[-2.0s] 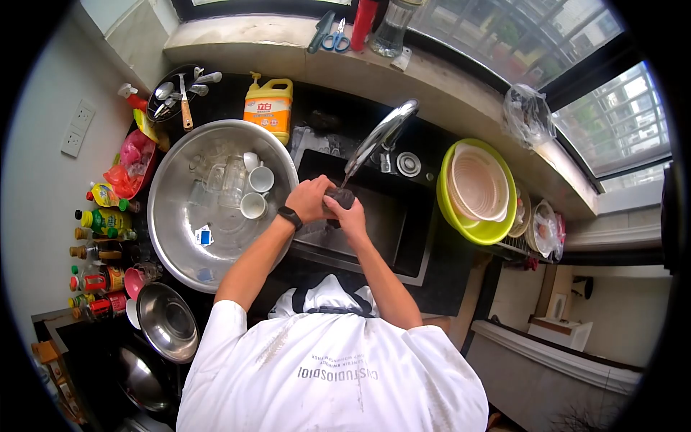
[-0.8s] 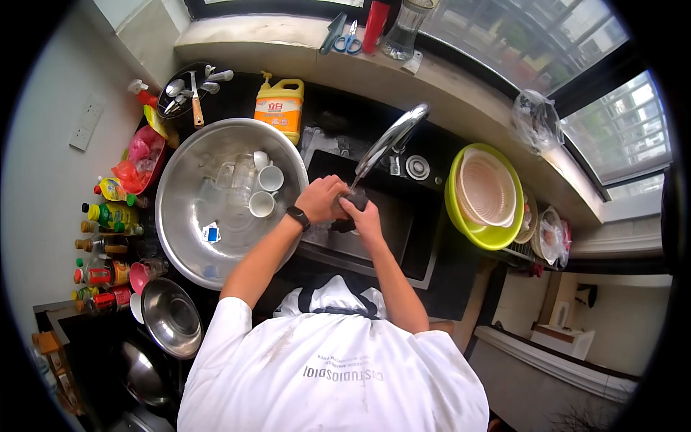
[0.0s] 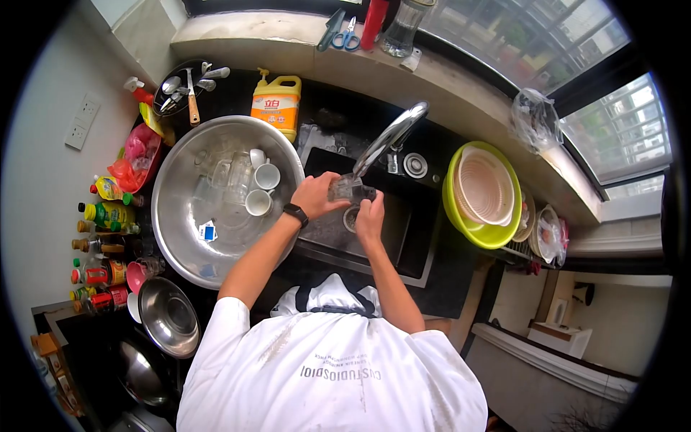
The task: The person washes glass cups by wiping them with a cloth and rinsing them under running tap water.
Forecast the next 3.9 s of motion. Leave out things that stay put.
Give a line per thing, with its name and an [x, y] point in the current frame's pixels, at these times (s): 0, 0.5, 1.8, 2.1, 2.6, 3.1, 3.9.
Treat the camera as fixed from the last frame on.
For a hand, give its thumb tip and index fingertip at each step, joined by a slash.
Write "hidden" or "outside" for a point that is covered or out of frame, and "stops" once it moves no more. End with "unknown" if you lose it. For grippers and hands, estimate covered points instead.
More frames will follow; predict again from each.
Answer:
dark dishcloth: [365, 195] [344, 203] [343, 214] [339, 204] [346, 207] [337, 204] [339, 207]
right hand: [363, 192]/[370, 189] [343, 198]/[347, 184] [345, 194]/[350, 199] [341, 189]/[352, 199] [364, 188]/[351, 191] [337, 191]/[350, 198] [335, 194]/[346, 194]

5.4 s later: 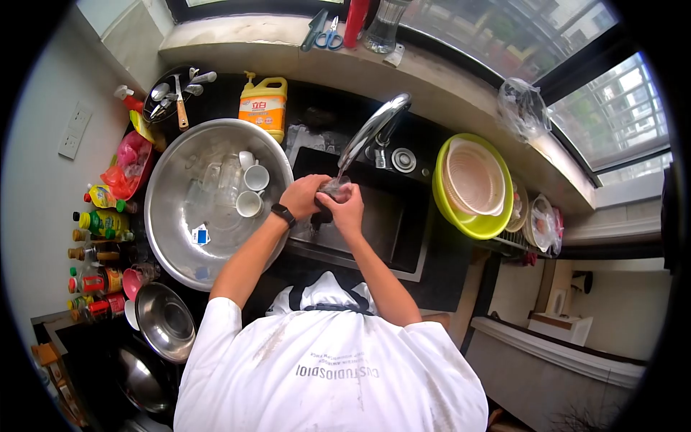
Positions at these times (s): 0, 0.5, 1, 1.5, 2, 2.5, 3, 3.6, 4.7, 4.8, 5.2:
dark dishcloth: [323, 211] [330, 202] [327, 206] [329, 202] [344, 212] [367, 201] [337, 192] [341, 197] [335, 205] stops
right hand: [319, 194]/[339, 191] [346, 183]/[341, 188] [329, 189]/[337, 194] [348, 179]/[342, 192] [367, 187]/[360, 195] [386, 194]/[379, 181] [345, 193]/[339, 181] [348, 189]/[349, 186] [347, 181]/[340, 184] [343, 183]/[339, 187] [349, 184]/[342, 190]

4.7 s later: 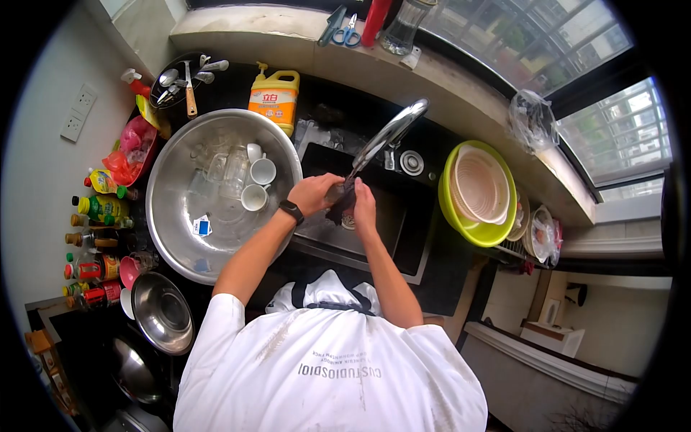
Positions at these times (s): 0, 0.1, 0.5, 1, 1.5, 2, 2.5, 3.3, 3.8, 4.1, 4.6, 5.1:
right hand: [357, 181]/[349, 183] [352, 182]/[348, 186] [358, 184]/[350, 189] [357, 188]/[362, 188] [341, 190]/[352, 182] [354, 190]/[359, 183] [355, 185]/[359, 182] [350, 195]/[352, 189] [344, 187]/[351, 182] [366, 182]/[368, 183] [352, 186]/[357, 185] [342, 194]/[351, 189]

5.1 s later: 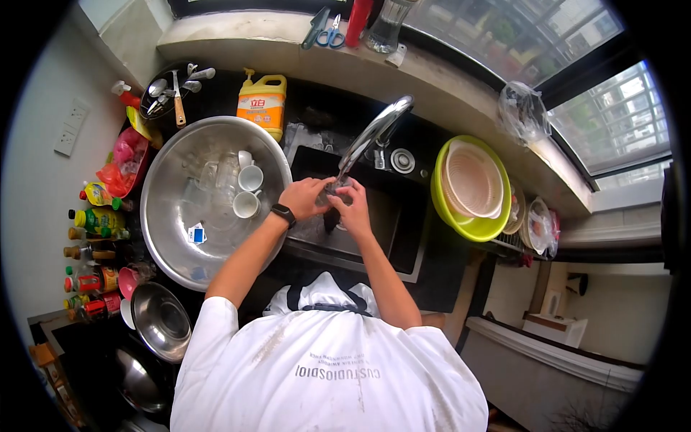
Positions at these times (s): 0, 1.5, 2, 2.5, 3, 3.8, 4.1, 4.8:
dark dishcloth: [333, 214] [328, 216] [346, 196] [335, 216] [342, 211] [337, 212] [333, 215] [338, 211]
right hand: [332, 196]/[341, 190] [344, 187]/[340, 188] [349, 197]/[350, 191] [341, 200]/[342, 195] [344, 197]/[347, 193] [334, 184]/[338, 183] [329, 190]/[333, 189] [338, 191]/[338, 185]

